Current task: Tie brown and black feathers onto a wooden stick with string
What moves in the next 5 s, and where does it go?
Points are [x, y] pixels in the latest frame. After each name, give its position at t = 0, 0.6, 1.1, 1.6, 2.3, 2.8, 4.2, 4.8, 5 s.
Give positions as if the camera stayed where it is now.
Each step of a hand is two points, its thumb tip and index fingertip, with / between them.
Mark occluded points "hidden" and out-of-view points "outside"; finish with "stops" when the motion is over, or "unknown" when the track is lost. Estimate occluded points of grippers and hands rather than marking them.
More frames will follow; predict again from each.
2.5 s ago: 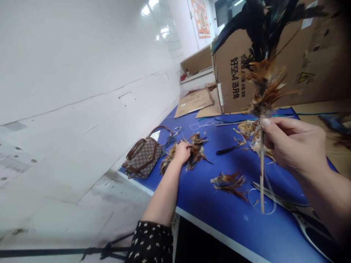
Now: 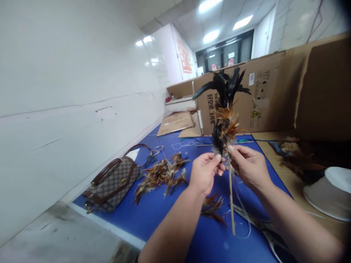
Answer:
wooden stick with feathers tied on: [227, 134] [220, 137] [216, 140] [215, 141] [217, 141] [217, 141] [214, 144] stops
black feather tuft: [218, 138] [215, 144] [213, 150] [211, 151] [209, 149] [211, 149] [209, 153] [206, 149] [206, 150]
white string: [244, 212] [243, 212] [241, 214] [240, 215] [241, 216] [241, 215] [237, 217] stops
left hand: [224, 155]/[219, 158] [225, 162]/[221, 166] [222, 165]/[220, 170] [219, 167]/[219, 171] stops
right hand: [229, 148]/[226, 151] [223, 154]/[221, 154] [220, 157]/[218, 158] [219, 158]/[218, 160] [219, 156]/[217, 158] [220, 157]/[217, 157] [218, 160]/[215, 158] [216, 161]/[214, 161] [216, 161]/[213, 162]

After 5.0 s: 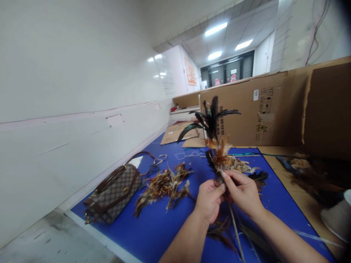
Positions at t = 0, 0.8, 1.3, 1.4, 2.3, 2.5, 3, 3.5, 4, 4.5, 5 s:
wooden stick with feathers tied on: [219, 159] [216, 158] [215, 157] [215, 157] [218, 155] [219, 154] [219, 151] [215, 150] stops
black feather tuft: [212, 162] [210, 163] [208, 162] [208, 162] [212, 162] [212, 162] [211, 159] [210, 161] [216, 159] [225, 156] [229, 157]
white string: [250, 243] [253, 250] [252, 249] [251, 249] [248, 242] [248, 242] [244, 238] [245, 236] [246, 236] [242, 235] [243, 237]
left hand: [226, 184]/[225, 187] [227, 183]/[226, 181] [223, 180]/[223, 183] [222, 180]/[223, 183] [226, 184]/[226, 187] [228, 185]/[227, 190] [223, 181]/[222, 185] [220, 179]/[219, 185] [220, 180]/[221, 185] stops
right hand: [223, 175]/[220, 175] [222, 178]/[219, 177] [221, 177]/[219, 181] [220, 178]/[218, 180] [224, 176]/[226, 182] [224, 177]/[227, 183] [224, 176]/[225, 185] [219, 181]/[219, 190] [220, 179]/[220, 188] [223, 180]/[224, 188] [222, 180]/[221, 186]

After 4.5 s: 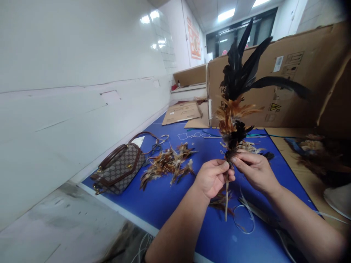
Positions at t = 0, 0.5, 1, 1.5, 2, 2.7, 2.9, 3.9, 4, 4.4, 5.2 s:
wooden stick with feathers tied on: [229, 126] [227, 127] [225, 131] [240, 120] [248, 119] [229, 132] [229, 132] [216, 139] stops
black feather tuft: [237, 135] [242, 137] [237, 140] [246, 133] [253, 131] [236, 143] [235, 143] [227, 145] [226, 145] [226, 145] [223, 150]
reddish-brown feather tuft: [225, 200] [225, 200] [225, 200] [225, 200] [212, 194] [211, 146] [204, 156] [215, 149] [214, 149] [214, 150] [211, 154]
dark brown feather tuft: [224, 207] [224, 207] [220, 205] [217, 204] [214, 202] [223, 183] [217, 188] hidden hidden hidden hidden
white string: [250, 211] [249, 213] [249, 212] [248, 202] [251, 203] [253, 212] [253, 211] stops
left hand: [231, 164]/[230, 166] [231, 162]/[226, 165] [227, 161]/[223, 162] [221, 161]/[221, 155] [200, 193]/[203, 192] [214, 162]/[209, 162] [209, 163]/[201, 159] [219, 164]/[215, 165] [219, 164]/[212, 163] [221, 166]/[215, 167] [219, 171]/[214, 171]
right hand: [232, 160]/[232, 168] [230, 160]/[228, 166] [227, 159]/[226, 166] [237, 151]/[239, 159] [242, 147]/[243, 154] [229, 157]/[230, 166] [228, 157]/[229, 166] [221, 163]/[221, 175] [220, 164]/[222, 175] [220, 164]/[222, 176] [220, 168]/[222, 181]

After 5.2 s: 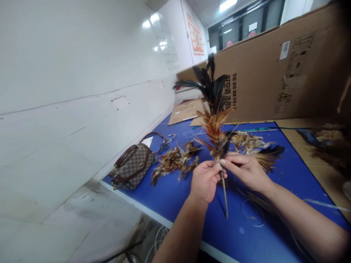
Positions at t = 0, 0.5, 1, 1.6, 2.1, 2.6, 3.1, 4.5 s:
wooden stick with feathers tied on: [217, 136] [218, 137] [214, 136] [221, 131] [222, 128] [221, 127] [228, 132] [217, 133]
black feather tuft: [225, 145] [224, 147] hidden hidden [209, 137] [206, 140] [213, 142] [217, 141]
reddish-brown feather tuft: [213, 149] [210, 152] [208, 152] [213, 145] [220, 143] [219, 145] [229, 143] hidden
white string: [253, 204] [252, 203] [252, 204] [252, 207] [254, 210] [252, 212] [253, 212] [248, 206]
left hand: [222, 165]/[218, 166] [219, 167]/[222, 172] [215, 164]/[219, 173] [216, 166]/[221, 166] [219, 170]/[223, 166] [218, 169]/[222, 169] [217, 170]/[223, 164] [218, 171]/[216, 172]
right hand: [222, 162]/[225, 175] [221, 163]/[223, 179] [219, 164]/[219, 175] [218, 165]/[217, 174] [221, 163]/[222, 175] [219, 163]/[218, 170] [217, 162]/[217, 169] [217, 167]/[218, 176]

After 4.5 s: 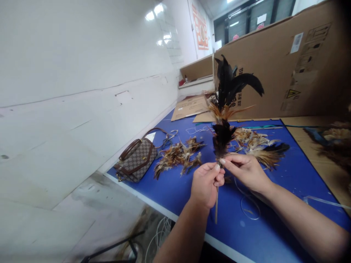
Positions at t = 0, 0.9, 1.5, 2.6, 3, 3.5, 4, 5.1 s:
wooden stick with feathers tied on: [222, 128] [230, 122] [233, 124] [252, 103] [244, 111] [230, 122] [226, 123] [222, 120]
black feather tuft: [222, 137] [245, 139] [236, 143] [253, 122] hidden hidden hidden hidden
dark brown feather tuft: hidden hidden hidden [214, 179] [200, 150] [222, 141] [223, 143] [219, 142]
white string: [252, 200] [252, 204] [254, 208] [259, 192] [261, 192] [258, 198] [259, 198] [253, 202]
left hand: [222, 165]/[220, 167] [219, 162]/[220, 164] [220, 165]/[225, 166] [206, 169]/[211, 168] [200, 160]/[201, 161] [226, 160]/[223, 162] [229, 160]/[225, 163] [224, 159]/[222, 168]
right hand: [221, 162]/[222, 171] [220, 159]/[220, 169] [220, 159]/[220, 170] [241, 141]/[244, 153] [236, 144]/[235, 152] [227, 153]/[231, 164] [226, 155]/[229, 168] [224, 156]/[224, 164]

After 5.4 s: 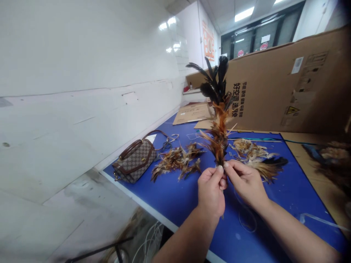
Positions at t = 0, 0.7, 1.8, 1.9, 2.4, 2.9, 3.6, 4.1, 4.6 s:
wooden stick with feathers tied on: [220, 129] [226, 131] [232, 127] [233, 126] [235, 125] [234, 127] [236, 124] [243, 118] [252, 112]
black feather tuft: hidden hidden [218, 134] [216, 134] [221, 139] [242, 141] [250, 129] [262, 123] [276, 116]
dark brown feather tuft: [218, 150] [220, 149] [233, 148] [234, 148] [237, 148] hidden hidden hidden hidden
white string: [250, 213] [245, 209] [239, 211] [239, 212] [241, 215] [245, 216] [245, 208] [247, 205] [249, 202]
left hand: [222, 166]/[221, 177] [222, 172]/[221, 174] [220, 172]/[225, 173] [220, 172]/[225, 173] [219, 175]/[224, 174] [223, 180]/[230, 169] [211, 184]/[219, 175] [182, 173]/[185, 171] [197, 162]/[199, 163]
right hand: [223, 166]/[223, 176] [224, 166]/[224, 176] [225, 167]/[224, 177] [225, 168]/[224, 178] [221, 169]/[223, 180] [224, 166]/[221, 175] [232, 160]/[227, 163] unknown

